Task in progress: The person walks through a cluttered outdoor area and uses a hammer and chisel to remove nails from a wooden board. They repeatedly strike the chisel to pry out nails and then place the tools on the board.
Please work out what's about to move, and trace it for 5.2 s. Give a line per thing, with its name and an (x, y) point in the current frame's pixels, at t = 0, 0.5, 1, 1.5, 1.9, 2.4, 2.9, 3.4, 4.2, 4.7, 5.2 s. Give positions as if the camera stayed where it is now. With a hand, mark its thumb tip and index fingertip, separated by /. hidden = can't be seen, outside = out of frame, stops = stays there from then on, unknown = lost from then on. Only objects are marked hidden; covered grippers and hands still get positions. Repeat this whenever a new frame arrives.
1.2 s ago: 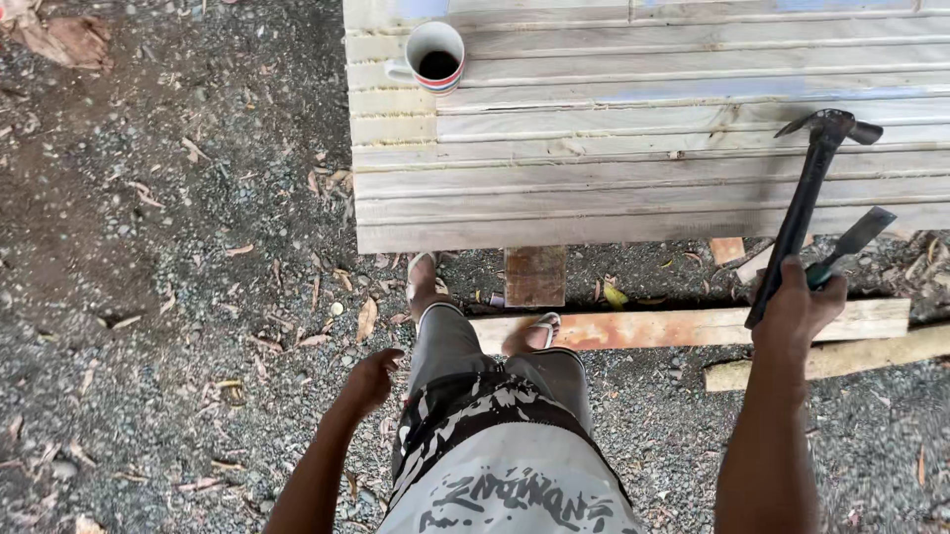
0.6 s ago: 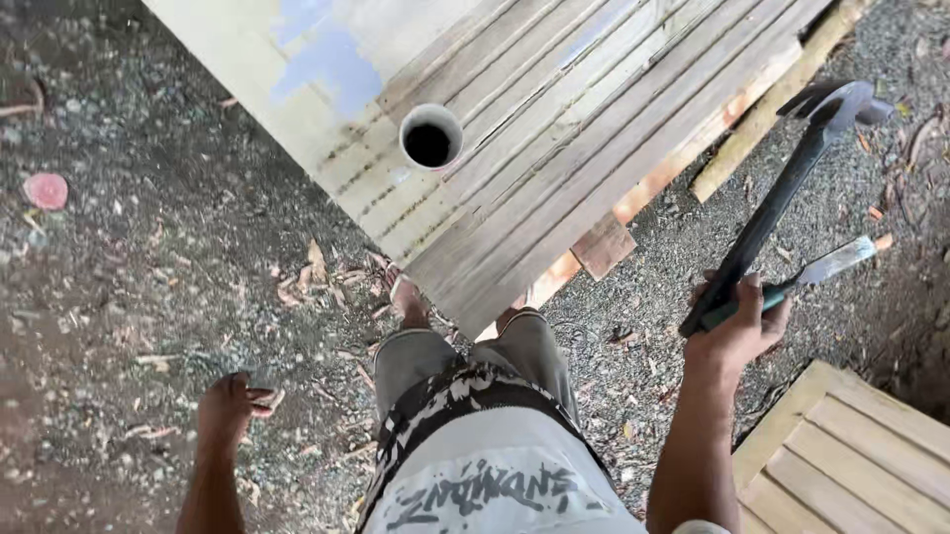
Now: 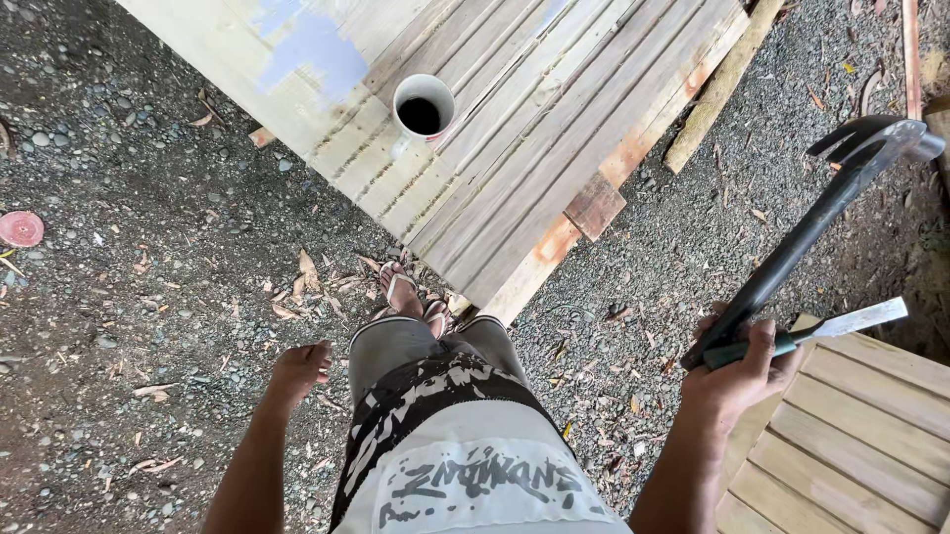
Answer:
black claw hammer: (809, 230) (802, 321) (548, 304) outside outside outside outside hidden outside hidden hidden
green-handled chisel: (797, 337) (786, 433) (620, 392) (222, 290) (108, 181) outside outside outside outside hidden hidden
left hand: (325, 343)/(330, 357) (327, 394)/(333, 417) (323, 376)/(322, 365) (14, 324)/(35, 296) outside outside outside unknown
right hand: (764, 323)/(773, 319) (750, 418)/(762, 418) (570, 431)/(573, 418) (111, 361)/(138, 339) outside/(12, 183) outside outside unknown

